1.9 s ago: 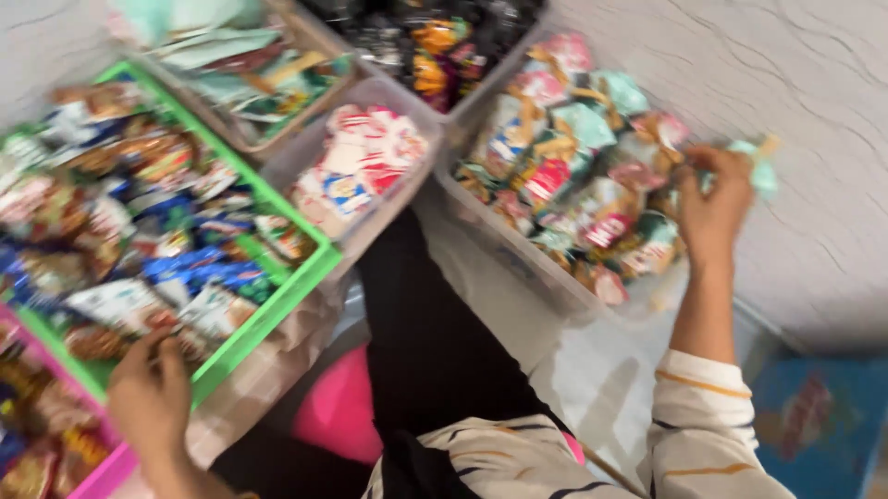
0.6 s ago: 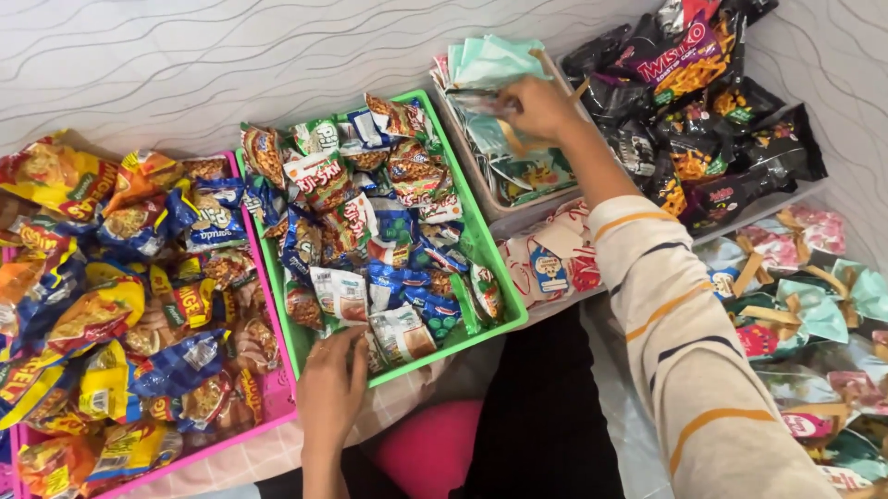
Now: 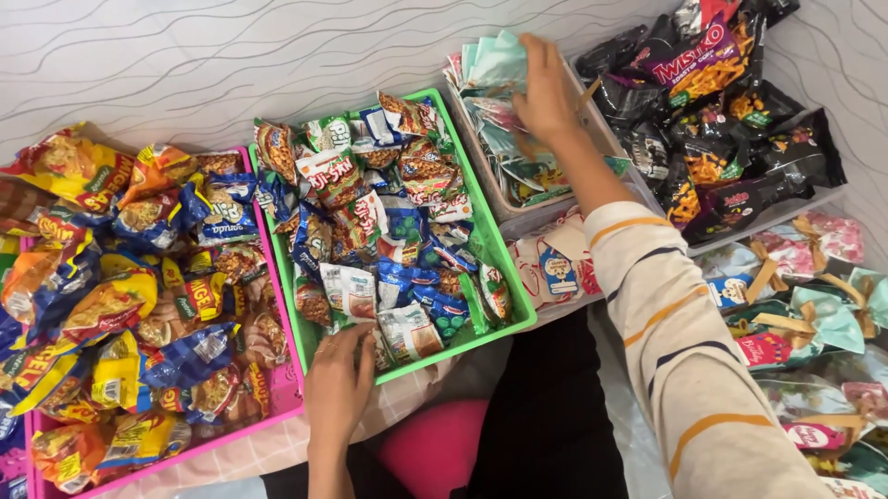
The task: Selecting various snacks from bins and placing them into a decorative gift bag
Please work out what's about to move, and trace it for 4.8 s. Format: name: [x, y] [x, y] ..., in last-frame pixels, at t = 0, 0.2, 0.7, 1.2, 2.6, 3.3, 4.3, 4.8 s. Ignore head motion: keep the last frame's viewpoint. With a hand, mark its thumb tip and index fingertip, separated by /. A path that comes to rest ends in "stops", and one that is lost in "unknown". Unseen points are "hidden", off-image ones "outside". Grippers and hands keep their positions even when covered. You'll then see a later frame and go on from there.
mint green animal-print drawstring gift bag: [511, 118] [513, 117] [523, 93] [524, 102] [655, 135] [635, 200] [605, 110] [601, 113]
left hand: [366, 342]/[372, 329] [367, 341]/[372, 328] [367, 342]/[373, 327] [366, 342]/[371, 329] [599, 160]/[584, 135] [614, 169]/[635, 136] [570, 110]/[583, 57] [564, 114]/[577, 66]
right hand: [519, 94]/[519, 35] [525, 129]/[511, 132] [543, 102]/[548, 92] [538, 90]/[535, 88] [638, 18]/[621, 9] [659, 181]/[619, 191] [709, 222]/[683, 157] [688, 214]/[692, 156]

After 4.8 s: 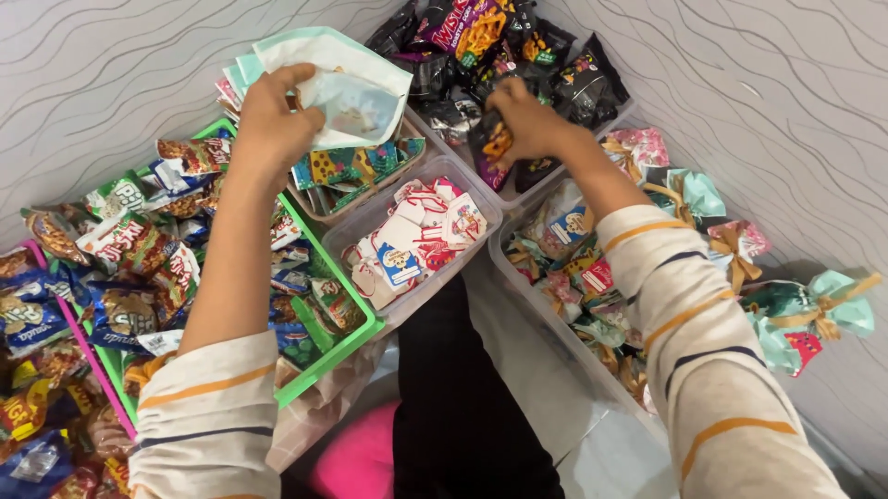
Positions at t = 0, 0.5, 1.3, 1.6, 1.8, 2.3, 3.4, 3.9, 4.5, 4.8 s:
mint green animal-print drawstring gift bag: [344, 108] [361, 118] [365, 151] [373, 145] [382, 148] [343, 141] [332, 139] [348, 162] [346, 153] [360, 151]
black and purple Twistko snack packet: [494, 146] [508, 86] [391, 94] [397, 106] [388, 113] [387, 141] hidden hidden hidden hidden
left hand: [312, 119]/[312, 67] [333, 130]/[334, 78] [341, 142]/[349, 78] [339, 134]/[357, 74] [344, 135]/[362, 75] [357, 151]/[373, 135] [435, 193]/[421, 205] [312, 115]/[331, 92] [326, 122]/[331, 55] [310, 125]/[341, 46]
right hand: [503, 170]/[489, 115] [503, 91]/[523, 59] [400, 121]/[419, 42] [418, 129]/[416, 54] [425, 123]/[396, 81] [413, 158]/[392, 119] [384, 132]/[378, 109] [380, 139]/[382, 139] [395, 130]/[382, 142] [397, 115]/[405, 122]

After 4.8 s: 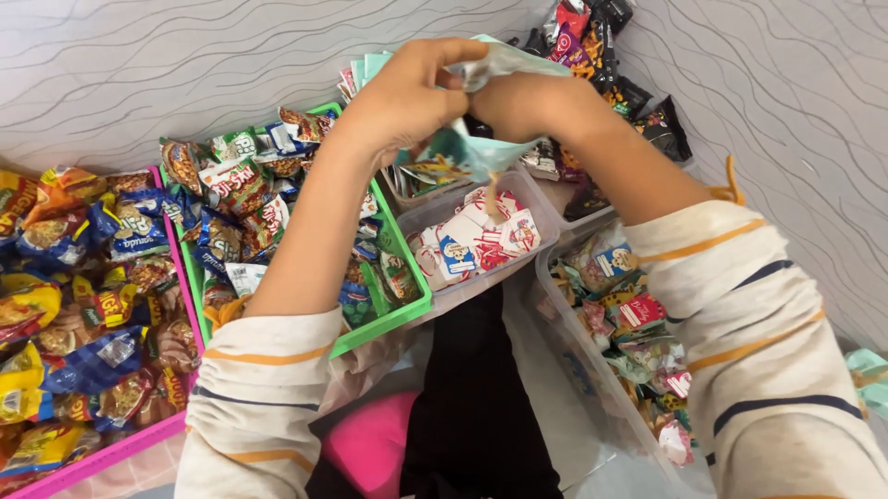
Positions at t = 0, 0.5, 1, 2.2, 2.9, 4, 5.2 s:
mint green animal-print drawstring gift bag: [469, 141] [460, 179] [443, 168] [449, 174] [447, 179] [144, 281] [250, 320]
left hand: [452, 105]/[487, 52] [454, 146]/[463, 103] [407, 148]/[408, 111] [427, 156]/[445, 141] [428, 181]/[449, 162] [87, 310]/[107, 244] [215, 332]/[234, 261]
right hand: [502, 121]/[504, 129] [480, 165]/[474, 167] [482, 191]/[481, 193] [482, 285]/[487, 281] [479, 179]/[487, 191] [349, 292]/[328, 267] [270, 287]/[264, 250]

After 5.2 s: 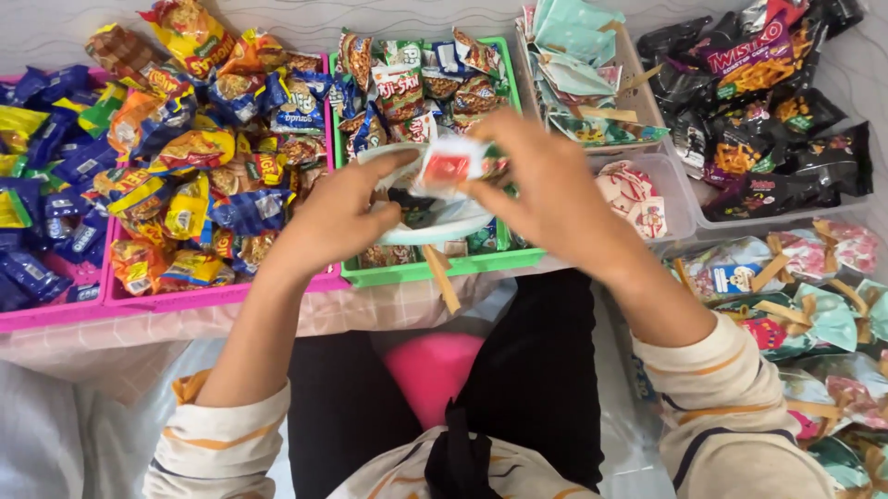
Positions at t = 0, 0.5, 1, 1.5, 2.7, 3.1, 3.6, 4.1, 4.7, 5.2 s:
mint green animal-print drawstring gift bag: [420, 211] [400, 227] [404, 227] [405, 228] [146, 242] [142, 254] [183, 239] [274, 246] [274, 258] [247, 266]
black and purple Twistko snack packet: [411, 208] hidden hidden hidden hidden hidden [189, 243] [265, 242] hidden hidden
small red and white snack packet: [450, 166] [406, 233] hidden hidden hidden hidden [219, 251] [281, 256] hidden hidden
blue and yellow snack packet: [253, 211] [253, 211] [253, 211] [253, 211] hidden hidden [306, 131] [370, 189] [286, 174] [247, 248]
left hand: [393, 210]/[421, 152] [394, 247]/[410, 184] [392, 252]/[402, 213] [389, 249]/[403, 215] [104, 276]/[106, 211] [95, 302]/[98, 225] [149, 257]/[160, 185] [245, 268]/[253, 201] [249, 272]/[257, 198] [236, 278]/[241, 203]
right hand: [461, 182]/[468, 146] [427, 228]/[429, 226] [399, 233]/[393, 236] [391, 235]/[404, 238] [249, 137]/[222, 142] [293, 229]/[232, 189] [319, 165]/[315, 129] [389, 217]/[365, 169] [308, 204]/[287, 129] [299, 249]/[258, 230]

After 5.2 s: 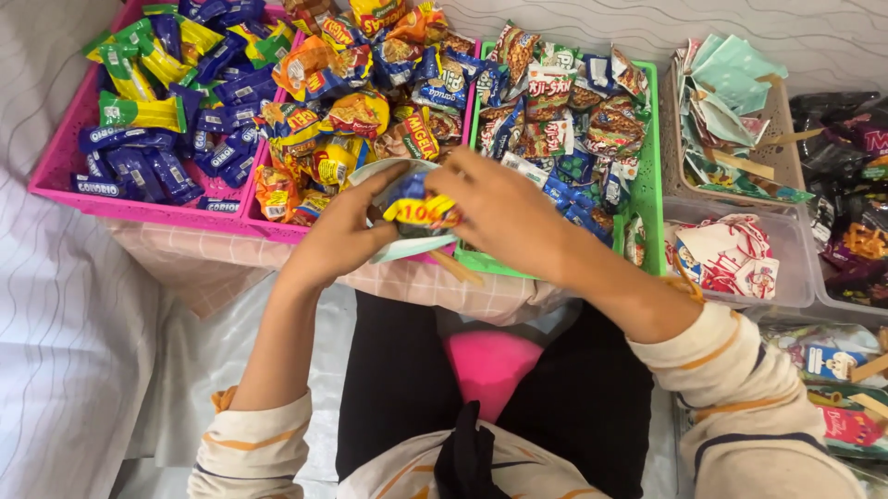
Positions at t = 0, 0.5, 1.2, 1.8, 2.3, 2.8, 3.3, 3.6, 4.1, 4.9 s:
mint green animal-print drawstring gift bag: [402, 219] [388, 206] [287, 156] [100, 81] [98, 103] [88, 108] [168, 135] [211, 169] [196, 180] [202, 177]
blue and yellow snack packet: [416, 202] [382, 201] [298, 151] [111, 60] [95, 88] [98, 92] [178, 136] [215, 170] hidden hidden
dark blue cookie packet: hidden hidden hidden hidden [194, 97] [236, 113] [196, 32] [142, 76] [202, 164] hidden
left hand: [392, 227]/[414, 160] [378, 224]/[393, 170] [269, 174]/[284, 83] [80, 99]/[40, 28] [72, 113]/[54, 72] [69, 129]/[50, 94] [145, 161]/[134, 95] [190, 169]/[190, 118] [213, 194]/[219, 131] [247, 201]/[250, 173]
right hand: [459, 216]/[431, 188] [408, 208]/[393, 191] [318, 150]/[306, 156] [266, 163]/[275, 138] [361, 182]/[355, 159] [273, 142]/[256, 131] [226, 49]/[224, 33] [209, 105]/[185, 80] [254, 182]/[241, 176] [222, 194]/[249, 197]

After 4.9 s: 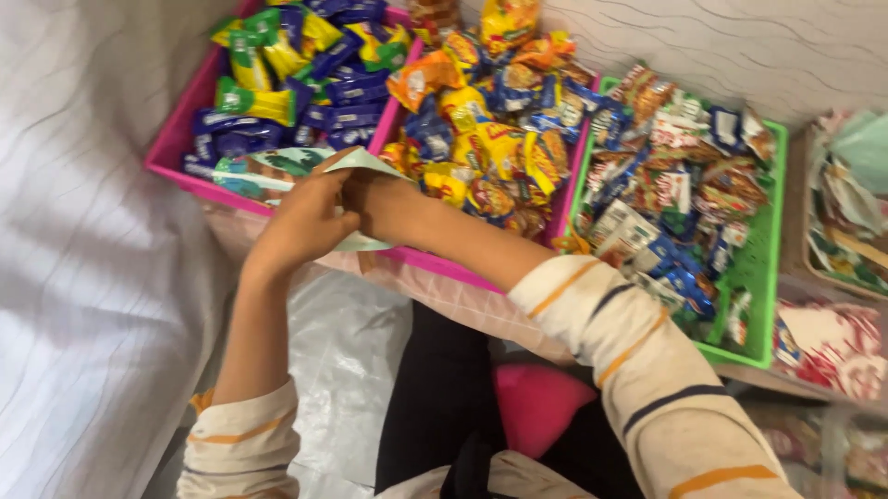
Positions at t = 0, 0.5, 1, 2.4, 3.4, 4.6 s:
mint green animal-print drawstring gift bag: [316, 187] [440, 191] [660, 239] [653, 266] [656, 278] [649, 296]
left hand: [357, 219]/[362, 189] [412, 214]/[450, 115] [633, 265]/[679, 192] [593, 247]/[601, 218] [662, 283]/[670, 296] [656, 322]/[657, 334]
right hand: [331, 205]/[352, 210] [425, 198]/[417, 186] [655, 265]/[650, 243] [628, 321]/[610, 335] [633, 405]/[641, 429] [716, 308]/[693, 284]

